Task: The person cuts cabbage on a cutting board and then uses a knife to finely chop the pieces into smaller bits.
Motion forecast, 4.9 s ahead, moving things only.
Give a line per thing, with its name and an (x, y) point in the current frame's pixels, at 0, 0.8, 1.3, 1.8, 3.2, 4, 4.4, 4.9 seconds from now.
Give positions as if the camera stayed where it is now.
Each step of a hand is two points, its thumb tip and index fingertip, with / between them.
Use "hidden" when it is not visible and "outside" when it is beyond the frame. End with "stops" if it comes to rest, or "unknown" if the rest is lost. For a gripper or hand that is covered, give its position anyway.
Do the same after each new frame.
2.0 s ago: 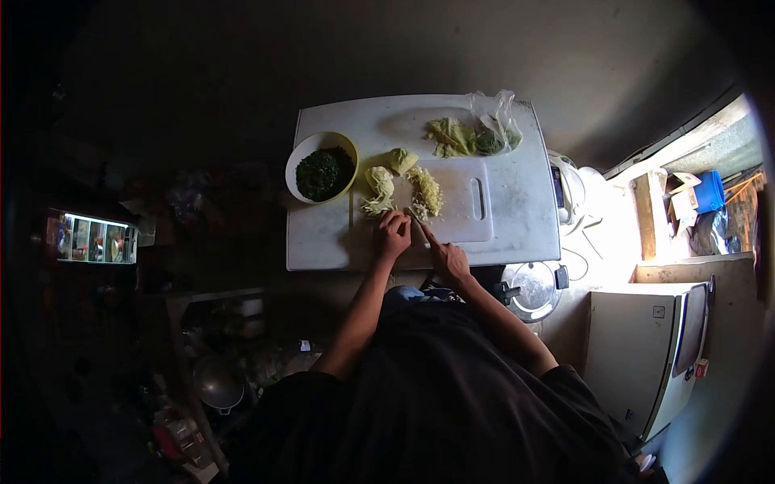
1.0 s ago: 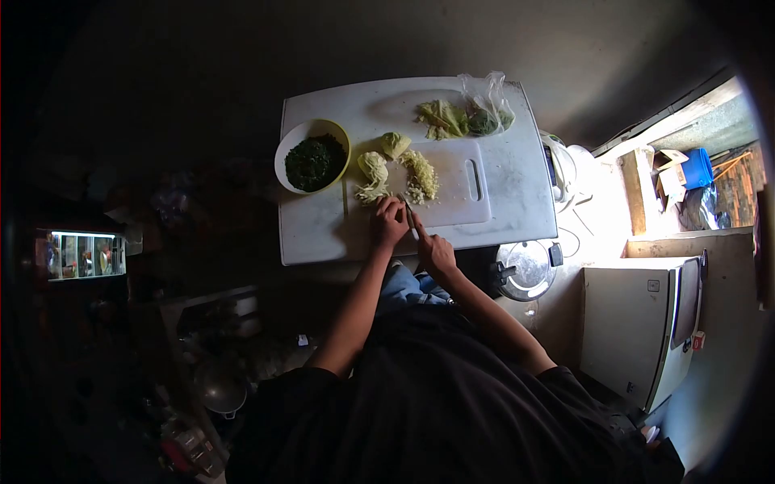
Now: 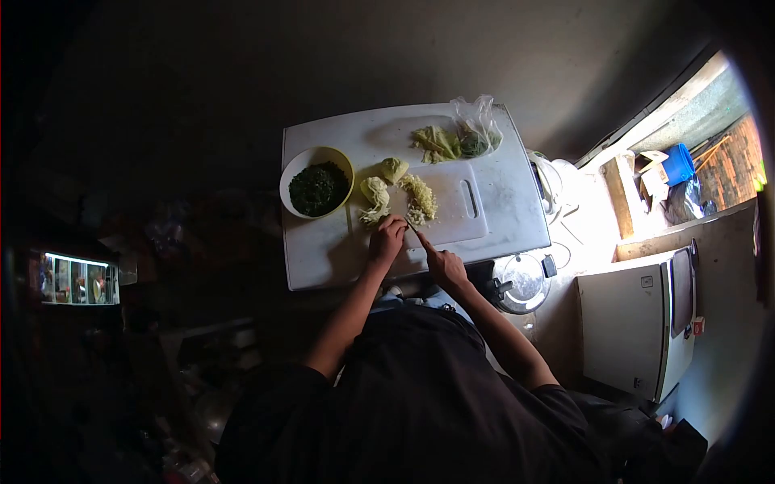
right hand: (433, 257)/(421, 229) (427, 252)/(418, 227) (432, 255)/(423, 225) (425, 264)/(420, 234) (433, 255)/(419, 229) (432, 252)/(425, 230) (426, 259)/(420, 232) (421, 268)/(417, 237)

